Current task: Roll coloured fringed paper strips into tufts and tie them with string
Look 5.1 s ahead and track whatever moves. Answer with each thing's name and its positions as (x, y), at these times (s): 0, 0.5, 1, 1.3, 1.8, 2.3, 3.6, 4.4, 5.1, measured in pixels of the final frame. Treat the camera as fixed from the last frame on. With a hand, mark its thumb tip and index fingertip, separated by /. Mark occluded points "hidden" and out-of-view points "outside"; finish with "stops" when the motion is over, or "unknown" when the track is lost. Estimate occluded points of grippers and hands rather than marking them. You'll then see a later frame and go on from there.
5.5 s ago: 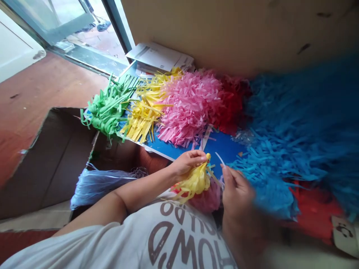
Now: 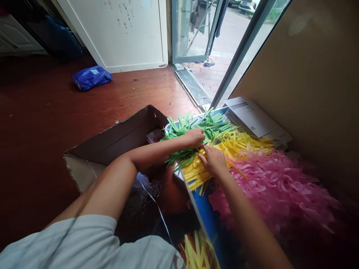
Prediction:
left hand: (202, 145)/(203, 142) (201, 141)/(201, 140) (196, 142)/(195, 141) (196, 139)/(191, 142) (192, 139)/(193, 141) (193, 136)/(192, 137) (197, 134)/(197, 132) (191, 129)/(191, 129) (193, 141)/(191, 136)
right hand: (200, 154)/(203, 146) (199, 152)/(203, 147) (199, 154)/(202, 150) (198, 154)/(202, 150) (199, 154)/(202, 149) (194, 148)/(198, 141) (196, 138)/(199, 141) (196, 138)/(198, 142) (203, 143)/(201, 138)

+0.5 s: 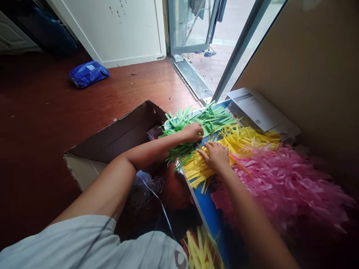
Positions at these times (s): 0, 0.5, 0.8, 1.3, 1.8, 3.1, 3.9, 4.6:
left hand: (202, 137)/(202, 136) (197, 139)/(195, 137) (197, 135)/(192, 139) (192, 136)/(193, 137) (193, 132)/(192, 133) (197, 130)/(198, 128) (191, 125)/(191, 125) (193, 138)/(191, 132)
right hand: (200, 149)/(204, 144) (200, 151)/(203, 146) (199, 151)/(203, 146) (200, 151)/(204, 145) (195, 145)/(199, 138) (196, 134)/(199, 138) (197, 134)/(199, 138) (205, 140)/(201, 134)

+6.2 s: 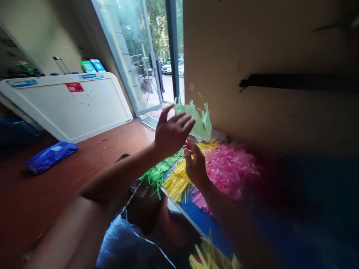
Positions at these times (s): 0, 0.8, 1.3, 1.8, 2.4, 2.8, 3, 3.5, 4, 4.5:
green fringed paper strip: (196, 122) outside (281, 254) (280, 243) (286, 248) (280, 247) (277, 246) (275, 244) (278, 245) (283, 244)
left hand: (188, 124)/(197, 121) (265, 260)/(274, 259) (264, 259)/(265, 251) (244, 228)/(247, 227) (273, 250)/(276, 253) (260, 237)/(262, 237) (262, 231)/(256, 229) (261, 227)/(254, 223) (264, 227)/(259, 222) (269, 244)/(265, 239)
right hand: (185, 150)/(184, 141) outside outside outside outside/(289, 259) outside/(296, 267) (300, 254)/(295, 256) (296, 251)/(296, 255) (298, 249)/(300, 252) (296, 257)/(293, 258)

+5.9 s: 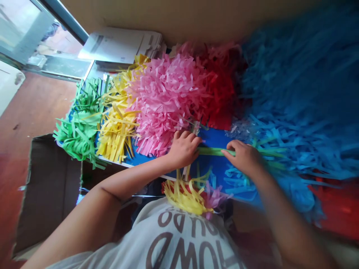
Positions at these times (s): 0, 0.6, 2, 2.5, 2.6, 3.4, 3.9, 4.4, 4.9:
green fringed paper strip: (211, 151) (214, 151) (209, 152) (208, 152) (209, 151) (210, 154) (210, 155) (210, 154) (219, 155)
left hand: (199, 150)/(200, 146) (207, 154)/(204, 153) (198, 149)/(195, 149) (203, 151)/(200, 151) (204, 152)/(201, 152) (197, 152)/(196, 153) (197, 152)/(195, 151) (203, 156)/(203, 156) (206, 157)/(212, 156)
right hand: (223, 149)/(227, 151) (220, 154)/(220, 154) (223, 152)/(225, 156) (218, 154)/(215, 155) (217, 153)/(216, 155) (224, 155)/(224, 157) (224, 154)/(225, 157) (220, 154)/(216, 155) (222, 161)/(214, 159)

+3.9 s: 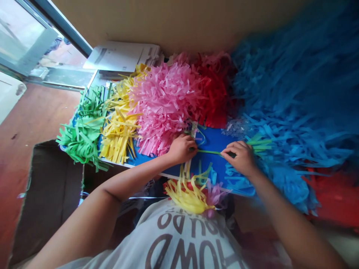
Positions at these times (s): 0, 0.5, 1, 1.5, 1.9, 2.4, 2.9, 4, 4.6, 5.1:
green fringed paper strip: (209, 152) (209, 151) (216, 147) (192, 210) (193, 211) (174, 181) (182, 194) (194, 188) (182, 189) (184, 190)
left hand: (197, 150)/(195, 150) (203, 153)/(202, 154) (204, 150)/(210, 150) (198, 184)/(200, 180) (203, 190)/(204, 184) (179, 150)/(175, 153) (202, 173)/(202, 166) (203, 173)/(205, 172) (194, 170)/(196, 170) (198, 173)/(200, 171)
right hand: (222, 151)/(223, 154) (218, 151)/(215, 152) (219, 150)/(212, 151) (204, 187)/(206, 177) (202, 182)/(206, 180) (240, 139)/(236, 138) (221, 157)/(219, 152) (216, 174)/(217, 171) (239, 119)/(235, 112) (239, 131)/(234, 128)

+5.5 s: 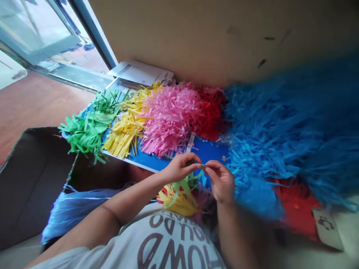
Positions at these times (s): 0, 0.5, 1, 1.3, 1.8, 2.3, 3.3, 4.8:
green fringed paper strip: (190, 180) (189, 182) (192, 179) (195, 176) (193, 206) outside outside (166, 266)
thin white string: hidden hidden hidden hidden hidden outside outside (202, 252)
left hand: (204, 165)/(201, 166) (202, 167)/(201, 168) (201, 170)/(199, 170) (203, 177)/(202, 171) (191, 221)/(194, 215) outside outside (179, 260)/(176, 250)
right hand: (207, 168)/(208, 165) (205, 169)/(209, 168) (204, 172)/(205, 168) (205, 174)/(204, 175) (200, 211)/(198, 209) outside outside (213, 251)/(210, 243)

